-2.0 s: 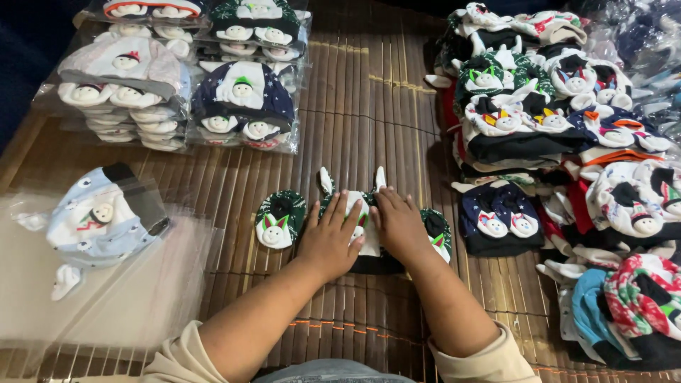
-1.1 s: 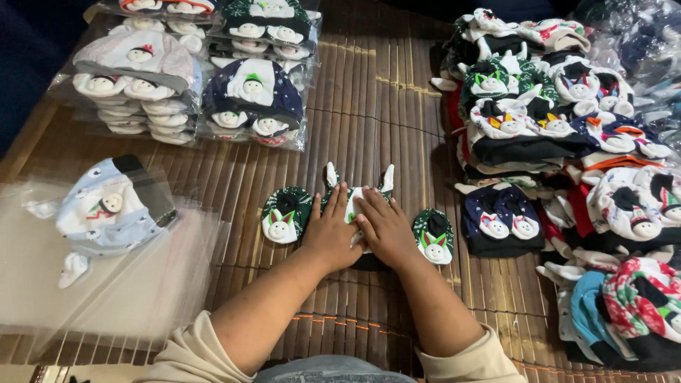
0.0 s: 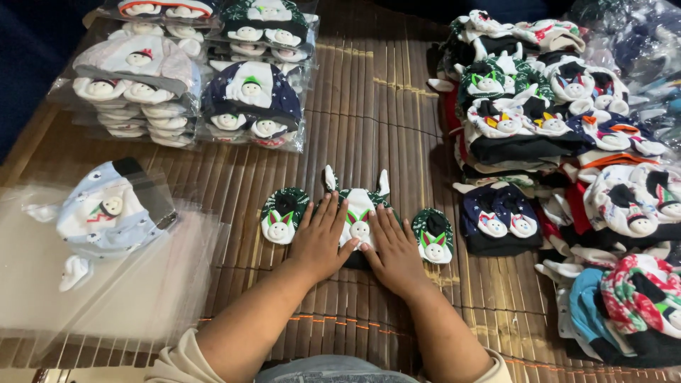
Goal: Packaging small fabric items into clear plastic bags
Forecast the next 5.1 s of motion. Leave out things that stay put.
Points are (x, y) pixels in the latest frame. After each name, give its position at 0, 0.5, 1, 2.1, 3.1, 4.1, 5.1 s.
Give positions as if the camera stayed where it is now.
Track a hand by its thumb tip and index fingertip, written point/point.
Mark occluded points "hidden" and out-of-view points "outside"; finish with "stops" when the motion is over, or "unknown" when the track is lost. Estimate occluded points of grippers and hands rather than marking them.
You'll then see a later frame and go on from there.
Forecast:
green bunny bootie: (433, 236) (433, 236) (434, 231) (458, 237) (366, 255) (376, 266) (376, 266)
left hand: (358, 241)/(346, 201) (359, 269)/(372, 239) (351, 265)/(368, 240) (365, 247)/(371, 233) (367, 225)/(371, 213) (351, 238)/(368, 229) (349, 240)/(359, 218)
right hand: (363, 247)/(372, 212) (423, 273)/(423, 237) (430, 263)/(430, 241) (469, 255)/(469, 240) (365, 284)/(360, 261) (409, 258)/(392, 238) (288, 255)/(292, 223)

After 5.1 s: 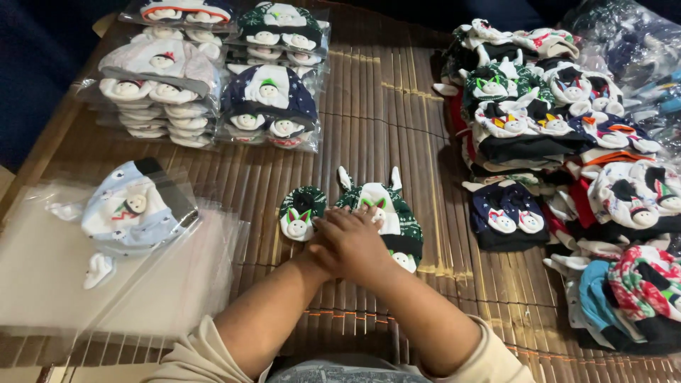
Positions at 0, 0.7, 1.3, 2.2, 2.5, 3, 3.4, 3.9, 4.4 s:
green bunny bootie: (301, 214) (331, 198) (377, 231) (365, 254) (358, 258) stops
left hand: (363, 238)/(372, 217) (374, 251)/(370, 240) (353, 220)/(359, 210) (356, 239)/(359, 231) (344, 245)/(346, 221) (341, 244)/(329, 219) (329, 241)/(334, 220) (339, 246)/(345, 230) (367, 220)/(365, 189)
right hand: (311, 251)/(314, 220) (347, 206)/(339, 186) (377, 259)/(374, 232) (353, 263)/(358, 247) (392, 258)/(388, 242) (406, 257)/(405, 239) (415, 254)/(411, 241) (417, 259)/(415, 249) (377, 219)/(379, 193)

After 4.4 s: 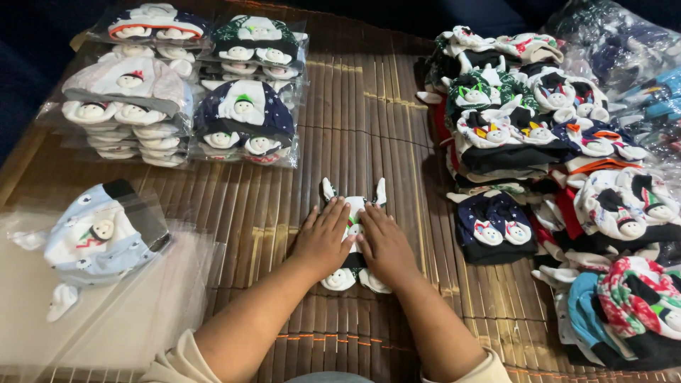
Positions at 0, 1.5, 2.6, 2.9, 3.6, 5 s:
green patterned bunny hat: (354, 229) (354, 229) (354, 229) (354, 229) (354, 229) (405, 244)
green bunny bootie: (375, 281) (375, 281) (375, 281) (375, 281) (375, 281) (441, 284)
green bunny bootie: (338, 279) (338, 279) (338, 279) (338, 279) (338, 279) (401, 290)
clear plastic bag: (123, 279) (129, 278) (220, 303) (260, 266) (259, 258) (286, 237)
left hand: (350, 237)/(347, 206) (83, 311)/(34, 282) (152, 294)/(142, 263) (145, 283)/(122, 273) (325, 248)/(306, 218) (351, 286)/(389, 255)
right hand: (360, 236)/(360, 210) (354, 242)/(357, 215) (281, 293)/(270, 290) (334, 278)/(322, 269) (384, 250)/(406, 246) (415, 260)/(443, 250)

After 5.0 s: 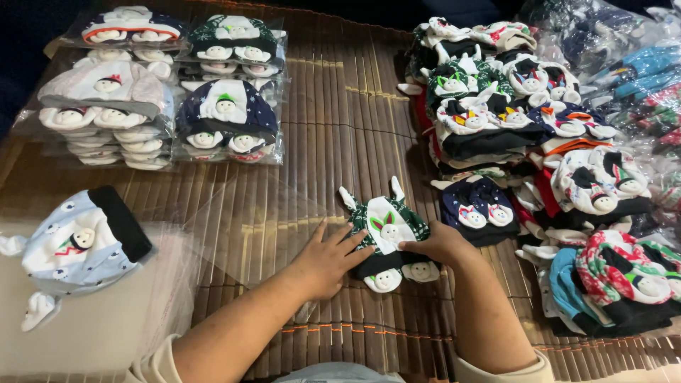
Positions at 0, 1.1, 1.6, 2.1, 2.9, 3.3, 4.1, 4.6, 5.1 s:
green patterned bunny hat: (387, 234) (375, 231) (371, 230) (369, 235) (405, 235) (431, 264) (409, 280) (399, 262) (390, 269)
clear plastic bag: (266, 236) (266, 236) (266, 236) (252, 239) (270, 234) (297, 222) (312, 217) (308, 217) (318, 212)
left hand: (336, 279)/(371, 246) (345, 272)/(353, 252) (338, 261)/(346, 245) (310, 274)/(307, 264) (321, 265)/(323, 256) (343, 244)/(343, 241) (354, 249)/(355, 247) (354, 250)/(356, 245) (363, 258)/(372, 229)
right hand: (397, 249)/(425, 238) (365, 269)/(371, 238) (360, 280)/(358, 248) (359, 281)/(350, 255) (426, 284)/(413, 249) (466, 318)/(445, 281) (451, 315)/(424, 279) (422, 294)/(416, 256) (406, 313)/(409, 261)

